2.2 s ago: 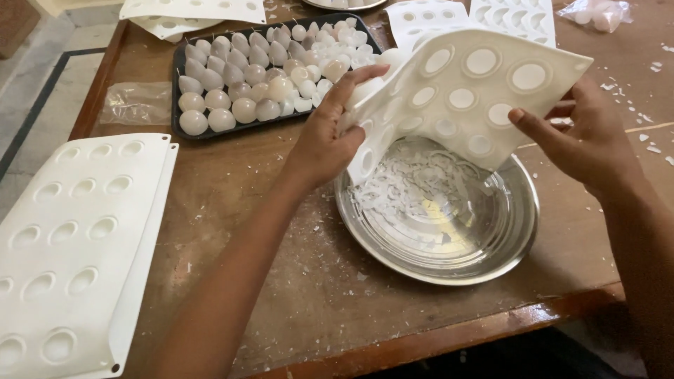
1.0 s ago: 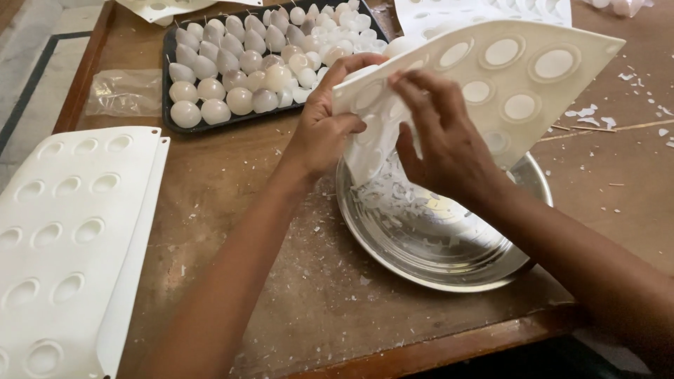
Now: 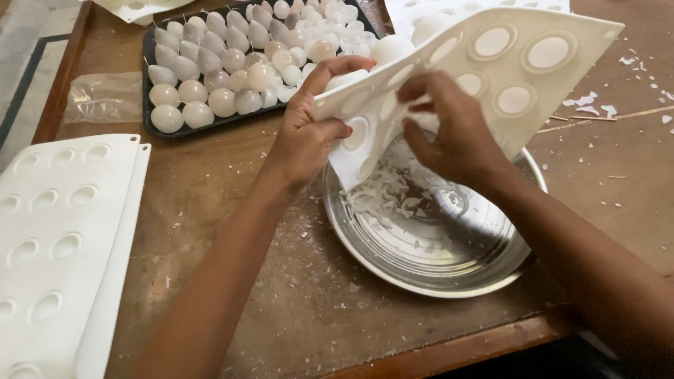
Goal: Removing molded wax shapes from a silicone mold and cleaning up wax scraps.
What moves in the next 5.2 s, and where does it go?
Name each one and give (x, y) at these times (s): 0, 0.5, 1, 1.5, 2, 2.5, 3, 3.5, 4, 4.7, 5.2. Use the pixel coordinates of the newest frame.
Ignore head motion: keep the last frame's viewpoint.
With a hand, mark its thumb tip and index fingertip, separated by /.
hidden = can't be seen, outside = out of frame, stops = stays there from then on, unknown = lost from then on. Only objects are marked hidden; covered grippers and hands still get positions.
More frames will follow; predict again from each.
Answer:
white silicone mold with large round cavities: (467, 86) (463, 82) (453, 83) (449, 87) (448, 90) (449, 91) (467, 78) (436, 200) (434, 198) (430, 196) (427, 195)
left hand: (350, 128)/(369, 65) (352, 129)/(368, 66) (351, 130)/(368, 66) (339, 127)/(353, 66) (333, 126)/(350, 61) (333, 126)/(345, 54) (346, 105)/(330, 54) (347, 220)/(376, 220) (317, 169)/(301, 149) (349, 178)/(305, 148) (350, 178)/(309, 152)
right hand: (417, 102)/(417, 83) (416, 126)/(407, 117) (462, 67)/(452, 52) (469, 102)/(456, 97) (476, 108)/(463, 102) (584, 25)/(567, 21) (538, 72)/(539, 47) (526, 229)/(499, 204) (560, 166)/(547, 167) (419, 217)/(437, 182) (421, 207)/(435, 181)

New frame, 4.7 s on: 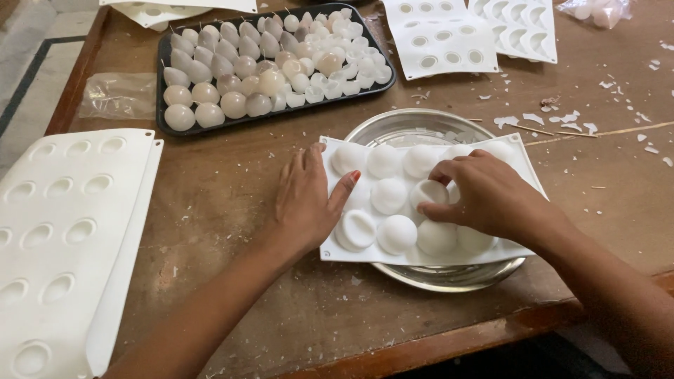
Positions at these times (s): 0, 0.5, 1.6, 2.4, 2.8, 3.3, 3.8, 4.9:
left hand: (355, 177)/(314, 147) (357, 176)/(318, 151) (356, 177)/(320, 153) (331, 163)/(306, 158) (328, 164)/(320, 180) (319, 153)/(314, 169) (322, 171)/(314, 185) (332, 183)/(307, 163)
right hand: (419, 215)/(436, 184) (420, 207)/(434, 184) (428, 210)/(413, 180) (531, 159)/(546, 159) (536, 175)/(542, 177) (539, 168)/(541, 171) (531, 171)/(535, 177) (371, 252)/(345, 215)

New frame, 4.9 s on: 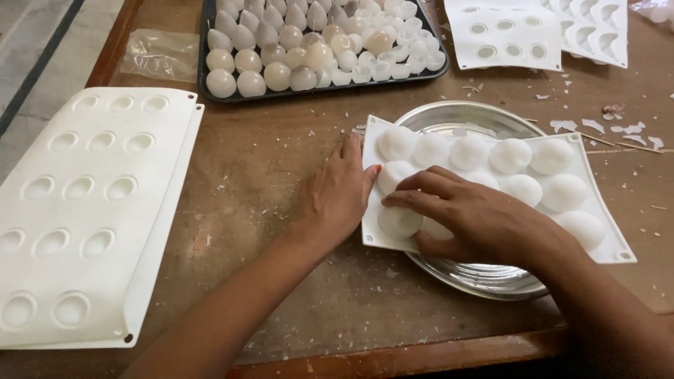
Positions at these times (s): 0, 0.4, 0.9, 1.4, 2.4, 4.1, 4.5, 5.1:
white silicone mold with large round cavities: (479, 189) (484, 194) (486, 194) (485, 193) (482, 197) (167, 115) (9, 135) (82, 183)
left hand: (376, 171)/(352, 149) (406, 211)/(399, 182) (399, 226)/(399, 203) (395, 223)/(395, 197) (390, 182)/(366, 167) outside/(2, 144) outside (91, 336)/(56, 307)
right hand: (412, 245)/(388, 205) (419, 245)/(415, 201) (422, 248)/(415, 209) (422, 247)/(411, 203) (566, 151)/(575, 141) (310, 20)/(314, 12) (142, 20)/(141, 27) (150, 56)/(147, 64)

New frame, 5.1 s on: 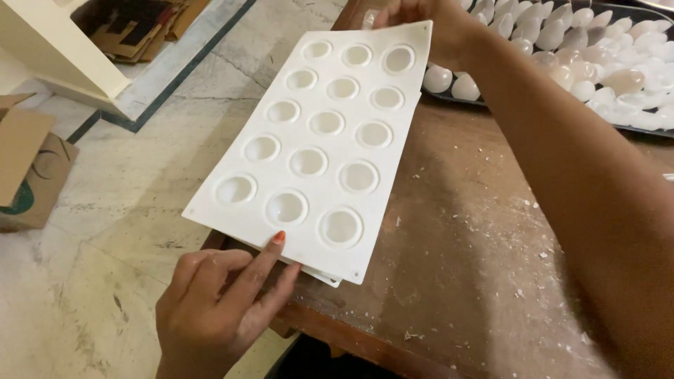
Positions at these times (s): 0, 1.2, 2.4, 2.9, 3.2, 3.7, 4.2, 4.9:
white silicone mold with large round cavities: (324, 132) (318, 120) stops
round steel plate with wax shavings: (673, 294) (673, 294) (666, 231) (522, 76) (523, 86) (526, 104) (542, 119) (524, 157)
left hand: (284, 271)/(273, 235) (441, 327)/(437, 233) (592, 168)/(560, 123) (425, 120)/(389, 64) (418, 119)/(383, 69) (430, 125)/(398, 78) (437, 133)/(409, 82) (448, 145)/(420, 108)
right hand: (386, 22)/(379, 30) outside outside (531, 188)/(519, 189) (479, 184)/(466, 184) (446, 239)/(425, 233) (417, 257)/(399, 234) (420, 345)/(403, 328)

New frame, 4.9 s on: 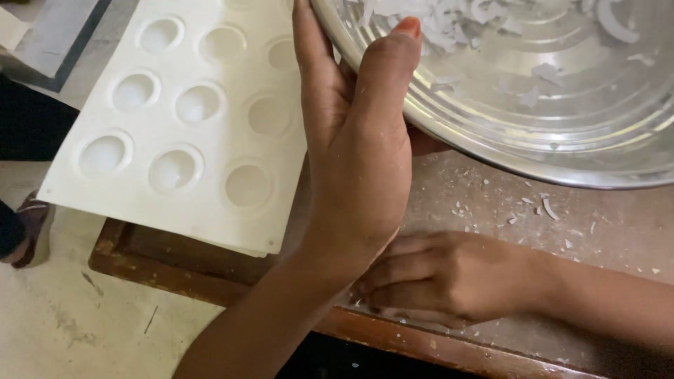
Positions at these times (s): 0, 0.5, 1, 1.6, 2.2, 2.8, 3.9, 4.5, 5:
round steel plate with wax shavings: (532, 37) outside outside outside outside outside outside (633, 104) (637, 104)
small pile of white wax scraps: (532, 211) (533, 199) (585, 233) (639, 209) (639, 209) (639, 209) (572, 246) (652, 269) (652, 269)
left hand: (398, 38)/outside (420, 23)/outside (444, 4)/outside outside (460, 19)/outside (467, 20)/outside (494, 40)/outside (507, 108)/(476, 38) (518, 127)/(473, 77)
right hand: (399, 317)/(379, 297) (539, 188)/(521, 171) (644, 237)/(557, 205) outside outside outside/(658, 92) (528, 202)/(496, 149) outside outside

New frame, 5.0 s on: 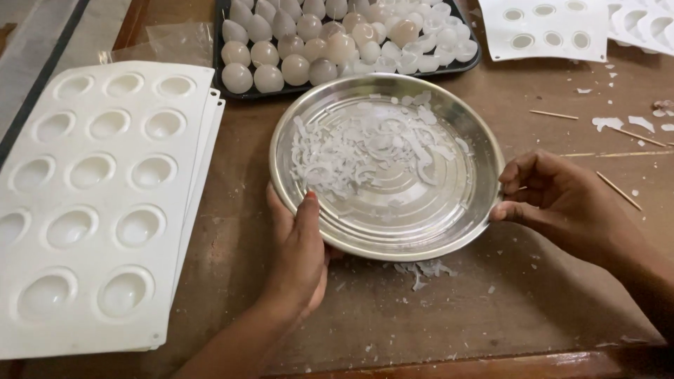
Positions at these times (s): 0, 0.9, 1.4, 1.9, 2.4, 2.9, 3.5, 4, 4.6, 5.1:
round steel plate with wax shavings: (386, 166) (481, 144) (480, 157) (489, 164) (522, 172) (516, 175) stops
small pile of white wax scraps: (422, 271) (422, 271) (422, 271) (422, 271) (422, 271) (422, 271) (381, 260) (411, 281) (403, 288) (390, 283)
left hand: (311, 196)/(289, 167) (394, 166)/(399, 159) (410, 191)/(394, 177) (450, 217)/(420, 190) (374, 207)/(356, 173) (359, 334)/(300, 238) (390, 320)/(342, 219) (334, 239)/(343, 197) (285, 200)/(333, 187) (282, 198)/(332, 191)
right hand: (505, 214)/(502, 194) (595, 179)/(589, 160) (630, 189)/(632, 186) (606, 177)/(604, 178) (619, 159)/(636, 149) (467, 323)/(465, 253) (392, 280)/(385, 215) (459, 324)/(460, 249) (427, 311)/(401, 260) (384, 298)/(372, 253)

